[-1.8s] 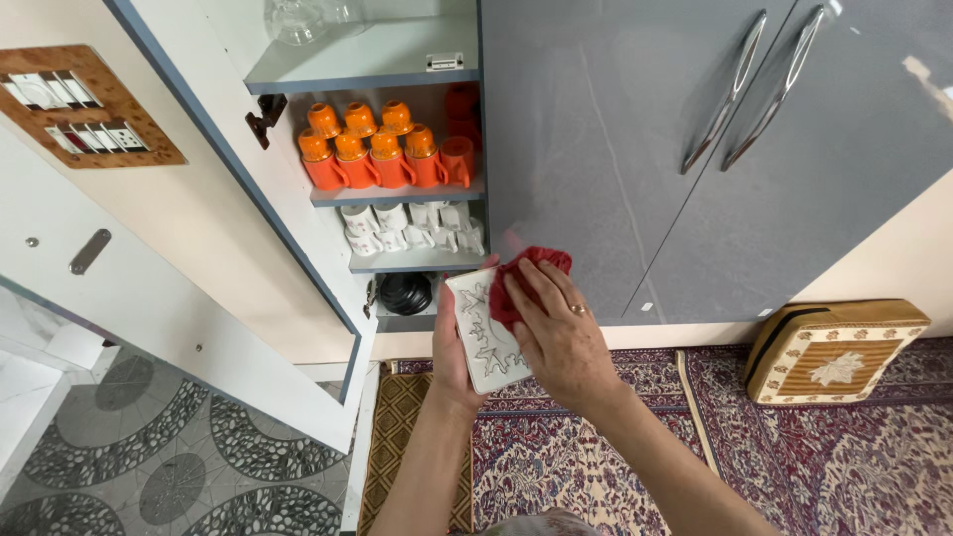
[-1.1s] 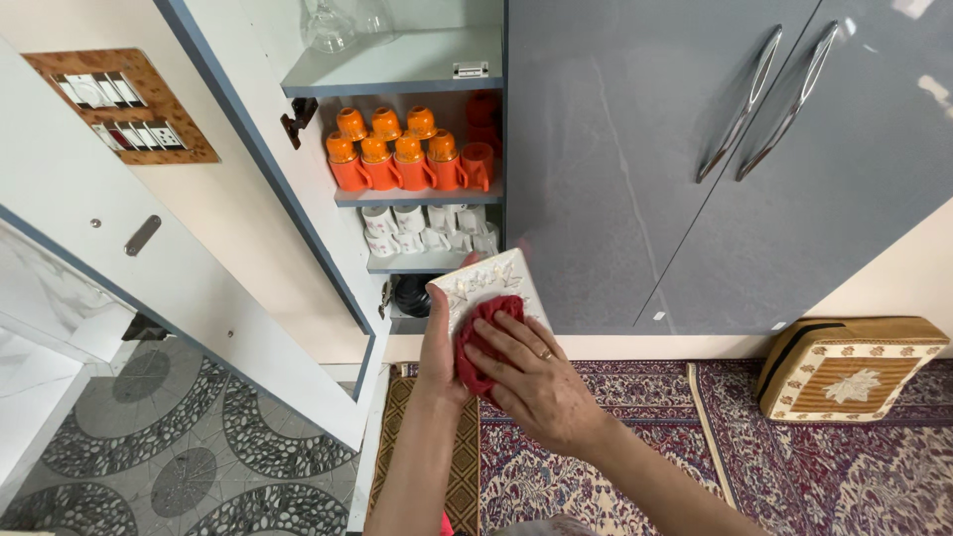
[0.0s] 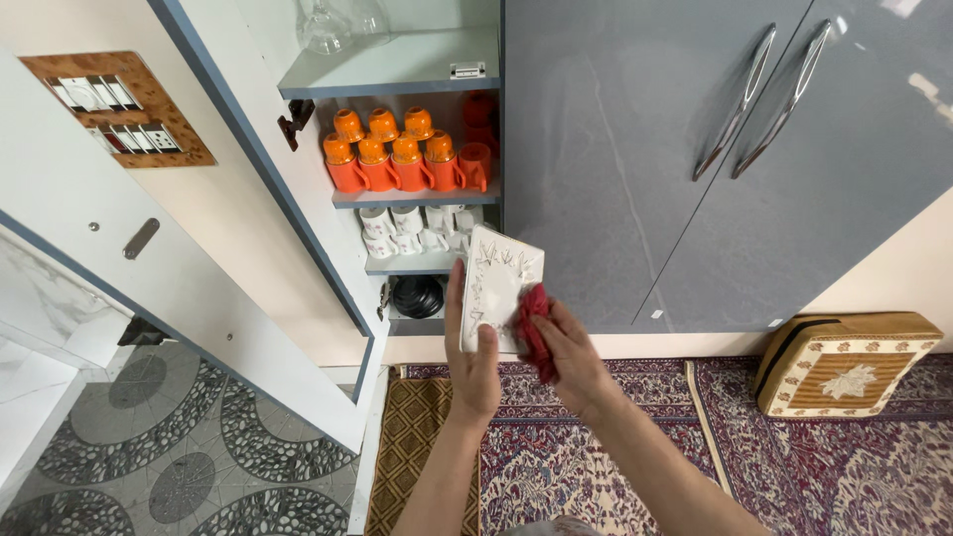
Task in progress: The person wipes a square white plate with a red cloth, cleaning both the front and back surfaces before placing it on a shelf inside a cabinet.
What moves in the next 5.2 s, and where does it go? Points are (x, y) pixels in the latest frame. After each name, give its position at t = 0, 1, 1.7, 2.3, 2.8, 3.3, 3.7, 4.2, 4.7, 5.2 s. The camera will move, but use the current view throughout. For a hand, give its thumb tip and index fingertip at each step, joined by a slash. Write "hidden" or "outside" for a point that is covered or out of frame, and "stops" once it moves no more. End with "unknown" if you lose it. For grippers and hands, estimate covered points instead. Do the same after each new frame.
square white plate with leaf pattern: (502, 290) (502, 279) (520, 284) (530, 298) (525, 296) (507, 284) (504, 307) (491, 296) (446, 264) (418, 246)
red cloth: (535, 331) (539, 324) (549, 271) (513, 299) (506, 282) (576, 304) (586, 274) (475, 283) (423, 279) (384, 278)
left hand: (481, 329)/(461, 269) (459, 298)/(483, 286) (490, 307)/(484, 286) (473, 313)/(495, 292) (468, 305)/(486, 282) (449, 282)/(457, 285) (450, 301)/(491, 283) (424, 288)/(470, 271) (374, 258)/(440, 247) (333, 243)/(399, 229)
right hand: (542, 317)/(528, 301) (539, 314)/(533, 307) (545, 284)/(552, 264) (509, 310)/(504, 290) (495, 326)/(490, 283) (561, 307)/(560, 285) (573, 276)/(585, 255) (471, 312)/(462, 272) (421, 317)/(408, 270) (386, 306)/(361, 273)

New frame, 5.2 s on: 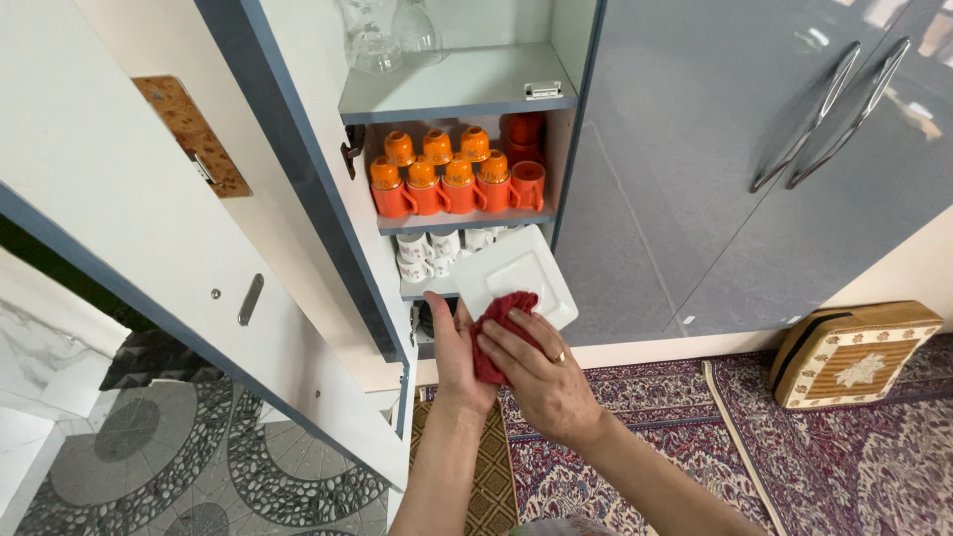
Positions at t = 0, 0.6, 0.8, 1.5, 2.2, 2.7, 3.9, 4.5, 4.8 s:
square white plate with leaf pattern: (514, 292) (519, 292) (514, 285) (517, 260) (501, 256) (546, 272) (539, 278) (562, 290) (522, 283)
red cloth: (502, 333) (493, 275) (543, 232) (576, 252) (546, 278) (526, 258) (537, 272) (533, 251) (581, 266)
left hand: (427, 298)/(488, 275) (469, 291)/(495, 270) (462, 284)/(501, 267) (458, 263)/(496, 237) (441, 276)/(473, 244) (459, 281)/(512, 255) (482, 284)/(514, 258) (498, 294)/(523, 262) (462, 293)/(493, 264)
right hand: (504, 362)/(481, 332) (504, 317)/(487, 266) (543, 268)/(534, 220) (592, 284)/(573, 242) (555, 311)/(533, 275) (539, 294)/(514, 254) (554, 303)/(525, 263) (542, 290)/(518, 246) (564, 257)/(554, 261)

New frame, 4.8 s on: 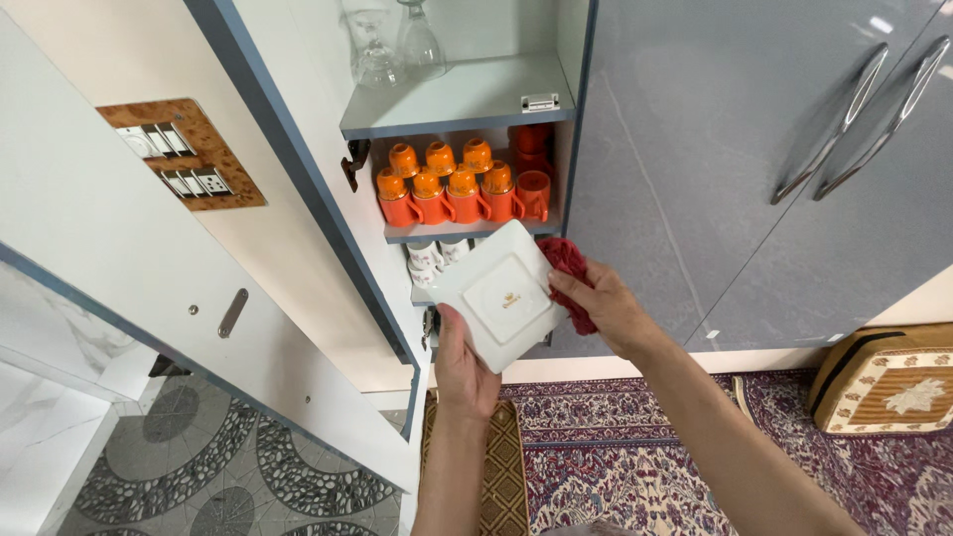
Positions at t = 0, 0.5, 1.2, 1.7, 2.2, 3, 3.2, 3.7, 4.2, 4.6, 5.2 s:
square white plate with leaf pattern: (505, 296) (490, 317) (502, 314) (503, 315) (510, 304) (476, 136) (464, 89) (512, 79) (526, 79) (531, 76) (530, 66)
red cloth: (567, 280) (497, 343) (511, 286) (514, 310) (516, 331) (522, 143) (509, 121) (500, 129) (507, 126) (516, 130) (519, 129)
left hand: (440, 306)/(475, 276) (419, 307)/(471, 273) (421, 302)/(476, 266) (419, 306)/(479, 270) (424, 292)/(480, 262) (438, 140)/(453, 158) (433, 95)/(449, 118) (489, 73)/(496, 90) (495, 64)/(487, 99) (499, 66)/(486, 82) (534, 90)/(500, 63)
right hand: (549, 271)/(542, 273) (495, 356)/(475, 329) (498, 336)/(506, 271) (495, 375)/(502, 290) (515, 403)/(498, 322) (535, 154)/(516, 128) (515, 126)/(500, 96) (504, 144)/(488, 116) (509, 138)/(494, 107) (517, 145)/(503, 113) (515, 144)/(507, 113)

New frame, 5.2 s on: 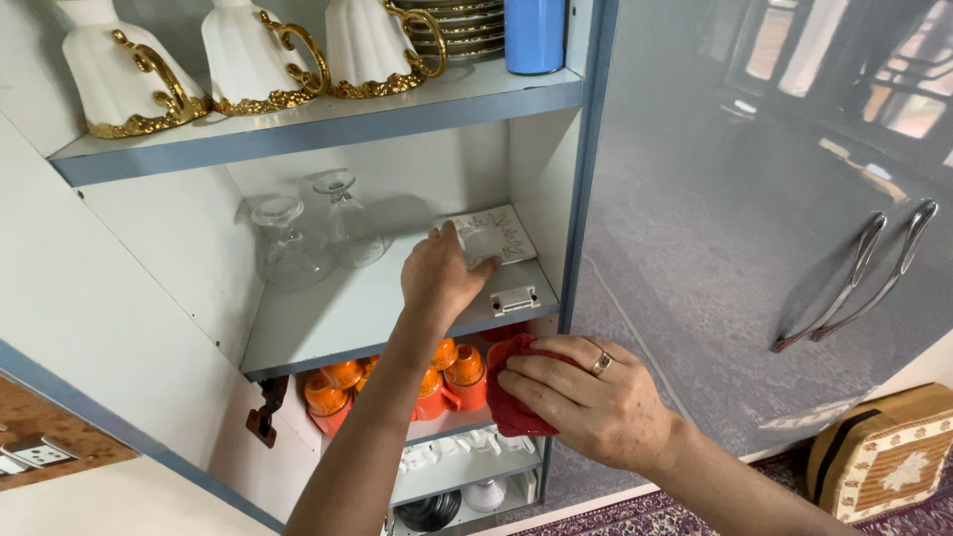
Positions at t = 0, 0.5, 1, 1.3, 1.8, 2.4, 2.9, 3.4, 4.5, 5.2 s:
square white plate with leaf pattern: (485, 238) (475, 240) (489, 267) (489, 267) (489, 267) hidden hidden hidden hidden hidden
red cloth: (523, 386) (522, 389) (557, 335) (554, 419) outside hidden hidden hidden outside outside
left hand: (497, 266)/(451, 239) (484, 261)/(446, 243) (479, 353)/(454, 292) (602, 454)/(537, 392) outside unknown
right hand: (520, 401)/(505, 373) (522, 403)/(504, 377) (558, 315)/(533, 309) (576, 386)/(508, 384) outside unknown

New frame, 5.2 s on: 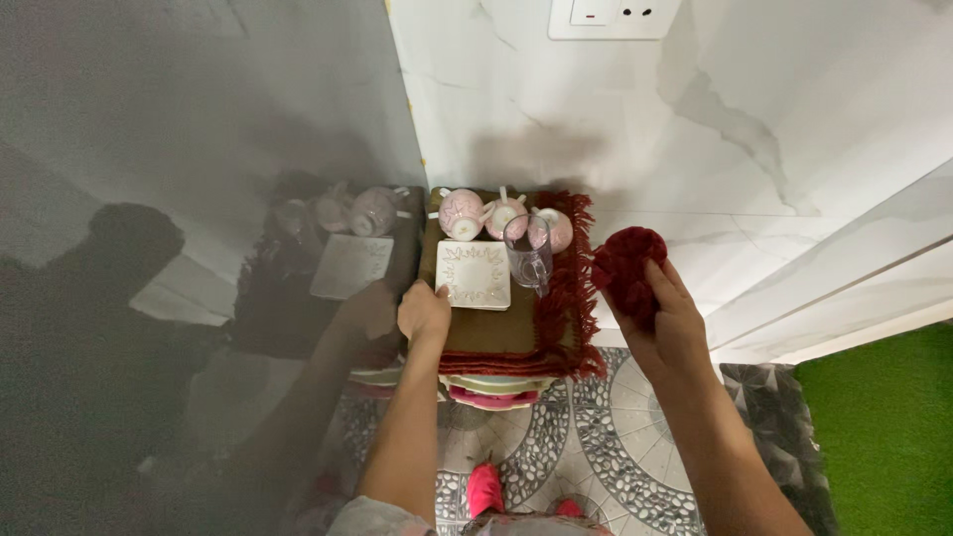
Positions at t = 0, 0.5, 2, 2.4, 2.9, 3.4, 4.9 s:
square white plate with leaf pattern: (474, 274) (467, 271) outside outside outside hidden hidden
red cloth: (628, 271) (618, 271) (355, 323) (250, 391) outside outside hidden
left hand: (445, 288)/(428, 295) (445, 278)/(438, 288) (291, 371)/(354, 312) (133, 512)/(215, 386) outside outside unknown
right hand: (654, 261)/(636, 238) (640, 264)/(623, 242) (354, 369)/(332, 319) (262, 445)/(221, 394) outside outside unknown

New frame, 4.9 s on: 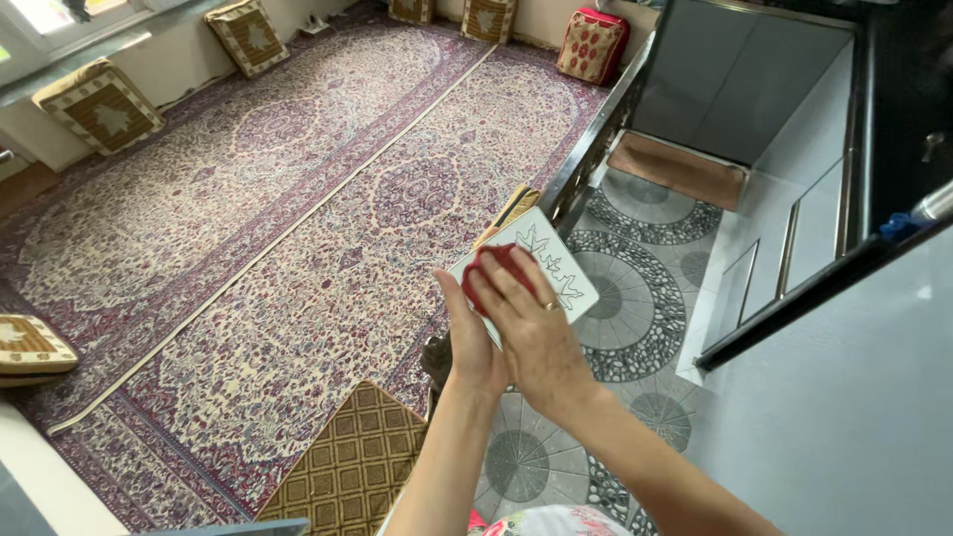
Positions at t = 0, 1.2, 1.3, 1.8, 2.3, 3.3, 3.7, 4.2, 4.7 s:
square white plate with leaf pattern: (523, 280) (325, 255) (322, 256) (246, 284) (165, 296) (88, 210) (52, 233) outside outside
red cloth: (497, 277) (345, 252) (332, 219) (281, 286) (201, 305) (50, 166) outside outside outside
left hand: (432, 279)/(495, 253) (245, 292)/(294, 238) (247, 290)/(290, 241) (160, 338)/(207, 277) (69, 357)/(113, 293) (19, 255)/(38, 216) outside/(3, 246) outside outside
right hand: (500, 319)/(479, 272) (375, 268)/(329, 266) (350, 232)/(312, 222) (317, 308)/(263, 304) (241, 326)/(180, 326) (88, 186)/(29, 171) (41, 226)/outside outside outside

